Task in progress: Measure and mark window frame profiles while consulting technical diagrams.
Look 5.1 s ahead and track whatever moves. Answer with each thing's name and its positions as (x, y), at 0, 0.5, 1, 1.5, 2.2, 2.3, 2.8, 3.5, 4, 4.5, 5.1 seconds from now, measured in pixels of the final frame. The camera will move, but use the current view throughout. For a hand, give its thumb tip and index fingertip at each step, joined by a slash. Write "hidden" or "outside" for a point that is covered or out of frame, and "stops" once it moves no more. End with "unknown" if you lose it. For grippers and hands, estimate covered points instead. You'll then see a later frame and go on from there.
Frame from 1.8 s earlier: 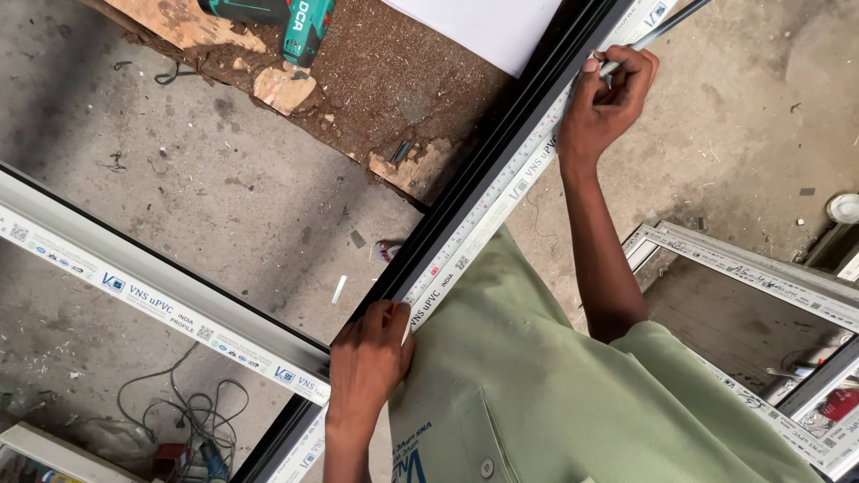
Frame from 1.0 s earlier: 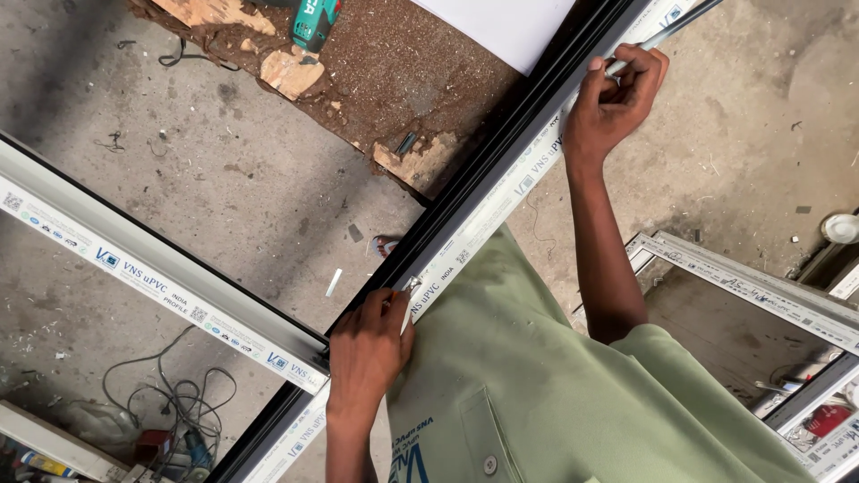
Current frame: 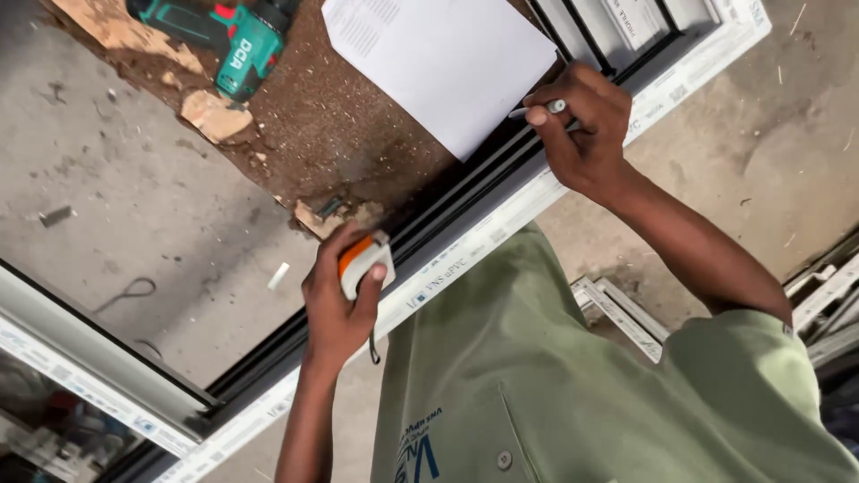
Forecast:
white and orange tape measure: (365, 264) (470, 66) outside outside (698, 93) (694, 96) (663, 120) (645, 120) (657, 103) (697, 169) (787, 158)
grey pen: (540, 109) (555, 68) (569, 30) (604, 3) hidden hidden hidden hidden (693, 68) (714, 128) (834, 123)
stack of printed paper sheets: (436, 56) (436, 56) (440, 43) (428, 48) (479, 85) (479, 75) (444, 108) (400, 120) (381, 79) (426, 61) (543, 5)
left hand: (378, 261)/(352, 222) (464, 72)/(411, 34) (368, 23)/(339, 9) (340, 63)/(334, 64) (338, 140)/(168, 87) (334, 151)/(130, 92) (302, 192)/(257, 169) (251, 238)/(179, 230) (280, 87)/(219, 40) (374, 86)/(354, 33) (735, 151)/(738, 132)
right hand: (524, 107)/(531, 103) (469, 83)/(464, 66) outside outside (748, 104)/(697, 50) (745, 109)/(692, 69) (704, 136)/(658, 90) (666, 147)/(631, 100) (666, 109)/(634, 87) (731, 148)/(668, 144) (817, 205)/(776, 122)

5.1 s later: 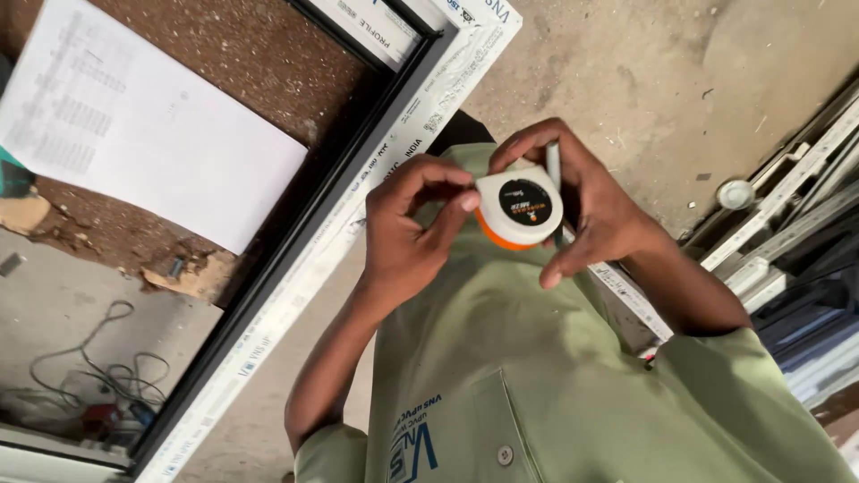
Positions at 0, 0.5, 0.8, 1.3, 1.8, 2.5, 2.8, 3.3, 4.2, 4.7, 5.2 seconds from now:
white and orange tape measure: (518, 208) outside outside outside outside outside outside outside (511, 56) (351, 111) (253, 140)
grey pen: (553, 168) outside outside outside outside outside outside outside outside hidden hidden
stack of printed paper sheets: (141, 127) (141, 127) (141, 127) (141, 127) (141, 127) (141, 127) (141, 127) (141, 127) (141, 127) (141, 127) outside
left hand: (476, 199)/(470, 182) (437, 28)/(417, 24) (443, 31)/(426, 37) (444, 48)/(431, 57) (446, 50)/(429, 52) (450, 36)/(434, 46) (442, 46)/(433, 46) (446, 47)/(438, 47) (407, 140)/(390, 135) (133, 219)/(156, 236) unknown
right hand: (533, 272)/(508, 163) outside outside outside outside outside outside outside (523, 102)/(501, 11) (355, 142)/(341, 87) (273, 162)/(231, 115)

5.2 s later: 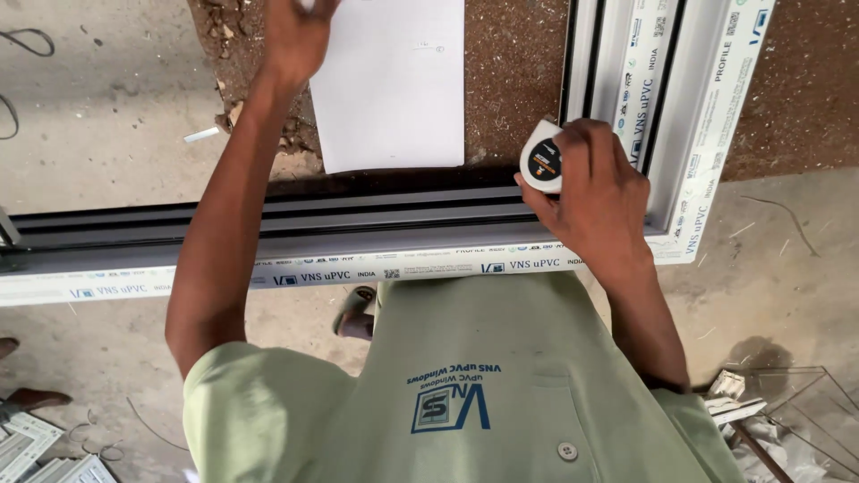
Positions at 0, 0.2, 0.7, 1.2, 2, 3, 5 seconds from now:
white and orange tape measure: (544, 158) (530, 131) (622, 183) (620, 189) (637, 169) (657, 182) hidden
grey pen: hidden hidden (636, 135) (632, 139) (648, 119) hidden hidden
stack of printed paper sheets: (392, 94) (385, 49) (433, 104) (450, 106) (463, 103) (477, 115) (495, 110)
right hand: (524, 176)/(566, 138) (512, 162)/(545, 109) (661, 221)/(619, 144) (665, 219)/(614, 147) (684, 202)/(634, 129) (764, 162)/(713, 99) unknown

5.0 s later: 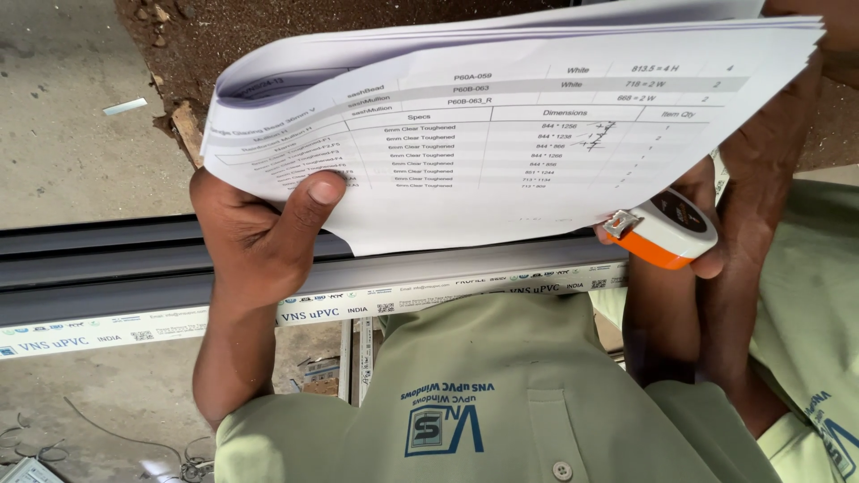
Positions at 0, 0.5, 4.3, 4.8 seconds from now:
grey pen: hidden hidden (700, 193) (682, 190)

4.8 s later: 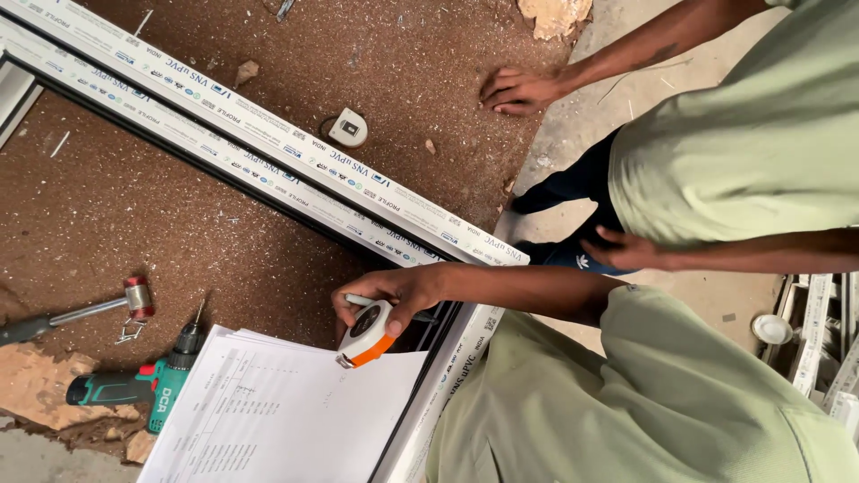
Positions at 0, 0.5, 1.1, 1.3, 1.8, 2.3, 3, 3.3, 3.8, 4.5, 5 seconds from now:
white and orange tape measure: (366, 333) (369, 339) (383, 317) (388, 316) (392, 315) (396, 314) (390, 311) (365, 314) (364, 322) stops
stack of printed paper sheets: hidden (262, 430) (276, 400) (277, 403) (278, 402) (282, 396) (279, 397) (274, 402) (280, 405) stops
right hand: (394, 338)/(358, 327) (399, 345)/(359, 330) (403, 316)/(370, 301) (407, 311)/(370, 299) (412, 309)/(374, 297) (417, 308)/(375, 299) (407, 309)/(372, 295) (381, 317)/(353, 293) (381, 329)/(356, 299) stops

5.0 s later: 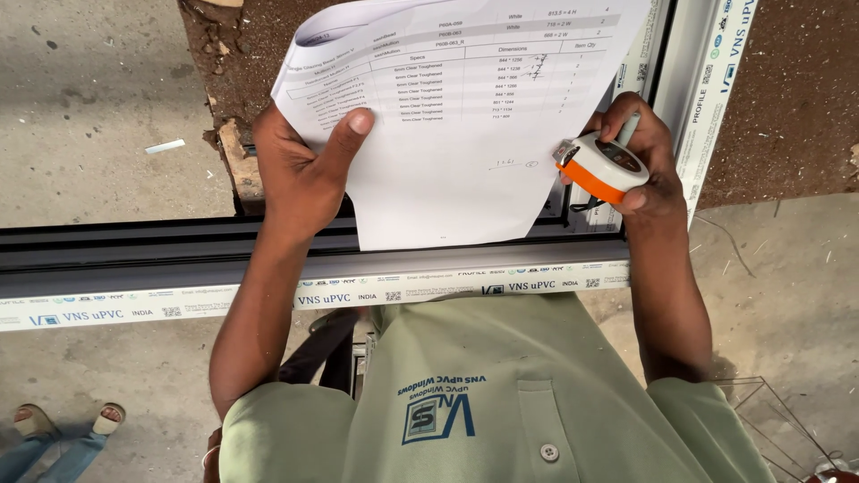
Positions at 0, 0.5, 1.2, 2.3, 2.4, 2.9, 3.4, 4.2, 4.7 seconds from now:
white and orange tape measure: (603, 166) (599, 168) (600, 169) (605, 177) (605, 176) (595, 161) (597, 123) (473, 323) (421, 445)
grey pen: (627, 130) (624, 132) (624, 132) (626, 136) (626, 135) (618, 125) (635, 105) (531, 318) (432, 391)
stack of printed paper sheets: (447, 118) (448, 119) (449, 116) (454, 123) (453, 123) (444, 116) (436, 95) (417, 98) (417, 98)
left hand: (367, 116)/(365, 92) (366, 114)/(365, 96) (366, 116)/(364, 92) (365, 124)/(362, 102) (365, 122)/(364, 104) (363, 106)/(360, 86) (369, 50)/(370, 41) (504, 355)/(456, 307) (443, 465)/(406, 432)
right hand: (631, 197)/(609, 134) (629, 199)/(607, 136) (629, 198)/(604, 136) (632, 207)/(609, 146) (633, 205)/(610, 143) (620, 193)/(601, 132) (613, 152)/(613, 113) (525, 334)/(504, 296) (418, 406)/(399, 390)

